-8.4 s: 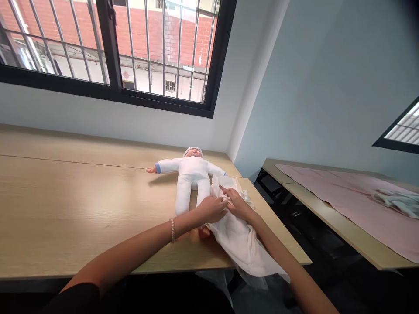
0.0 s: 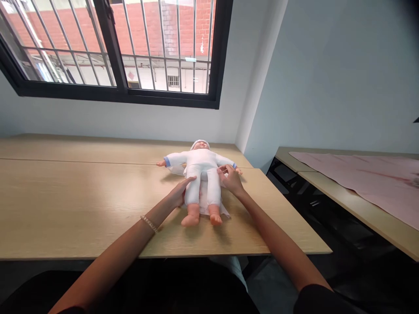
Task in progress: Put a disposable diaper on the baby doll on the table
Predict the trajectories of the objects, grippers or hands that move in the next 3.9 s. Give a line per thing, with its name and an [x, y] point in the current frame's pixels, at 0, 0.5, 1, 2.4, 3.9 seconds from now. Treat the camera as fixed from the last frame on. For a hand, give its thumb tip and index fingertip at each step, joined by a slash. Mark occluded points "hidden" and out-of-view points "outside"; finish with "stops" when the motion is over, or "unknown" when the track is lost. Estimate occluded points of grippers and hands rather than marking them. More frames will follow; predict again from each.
white disposable diaper: [204, 193] [204, 193] [204, 193] [204, 193] [207, 182]
left hand: [194, 178]/[207, 178] [193, 183]/[194, 172] [191, 178]/[194, 168] [197, 183]/[198, 169] [194, 185]/[199, 171]
right hand: [218, 170]/[218, 173] [205, 183]/[205, 182] [209, 179]/[213, 180] [218, 181]/[213, 167] [224, 184]/[218, 184]

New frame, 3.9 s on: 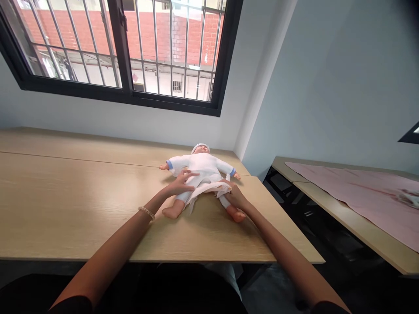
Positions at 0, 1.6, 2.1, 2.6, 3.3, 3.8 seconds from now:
white disposable diaper: [208, 187] [210, 176] [212, 176] [212, 175] [212, 176] [209, 178]
left hand: [193, 189]/[199, 176] [196, 176]/[193, 180] [204, 171]/[201, 180] [199, 167]/[197, 173] [200, 168]/[197, 177] [198, 169]/[191, 177]
right hand: [223, 190]/[217, 189] [221, 180]/[219, 182] [223, 172]/[219, 176] [224, 170]/[223, 176] [226, 169]/[225, 178] [222, 171]/[220, 176]

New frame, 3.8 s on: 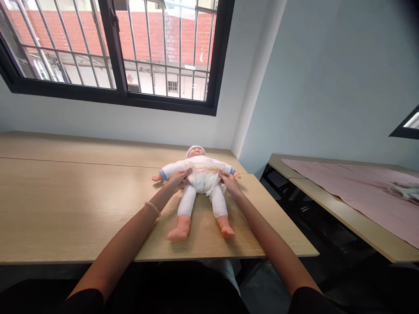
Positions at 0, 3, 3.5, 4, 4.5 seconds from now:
left hand: [194, 168]/[187, 177] [190, 170]/[187, 174] [187, 171]/[185, 171] [218, 182]/[220, 180] [217, 183]/[218, 183]

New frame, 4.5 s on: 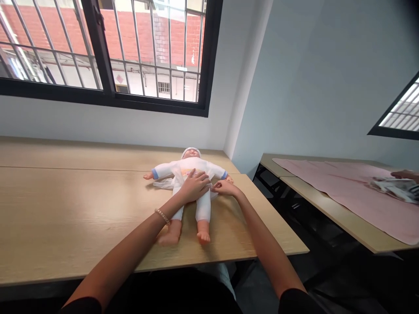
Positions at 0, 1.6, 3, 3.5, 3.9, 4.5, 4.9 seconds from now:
left hand: [210, 186]/[210, 186] [213, 190]/[214, 189] [213, 188]/[210, 183] [208, 178]/[207, 184] [209, 176]/[210, 175] [217, 189]/[211, 189] [219, 190]/[211, 178]
right hand: [211, 191]/[217, 193] [212, 190]/[214, 186] [214, 175]/[215, 170] [215, 174]/[216, 171] [213, 176]/[213, 172] [198, 172]/[202, 169] [209, 170]/[211, 168]

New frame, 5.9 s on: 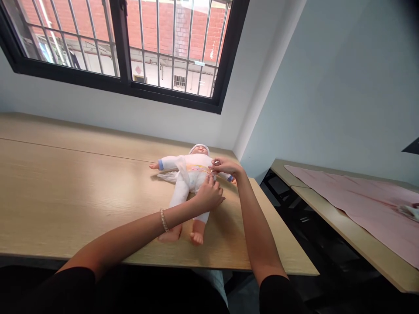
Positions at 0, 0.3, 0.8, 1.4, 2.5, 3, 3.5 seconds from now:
left hand: [224, 198]/[217, 191] [225, 196]/[221, 193] [227, 198]/[221, 199] [222, 193]/[216, 179] [221, 193]/[215, 183] unknown
right hand: [206, 170]/[213, 166] [206, 169]/[212, 166] [205, 167]/[208, 165] [210, 161]/[210, 157] [215, 173]/[206, 167] [211, 166]/[208, 163] [208, 167]/[206, 164]

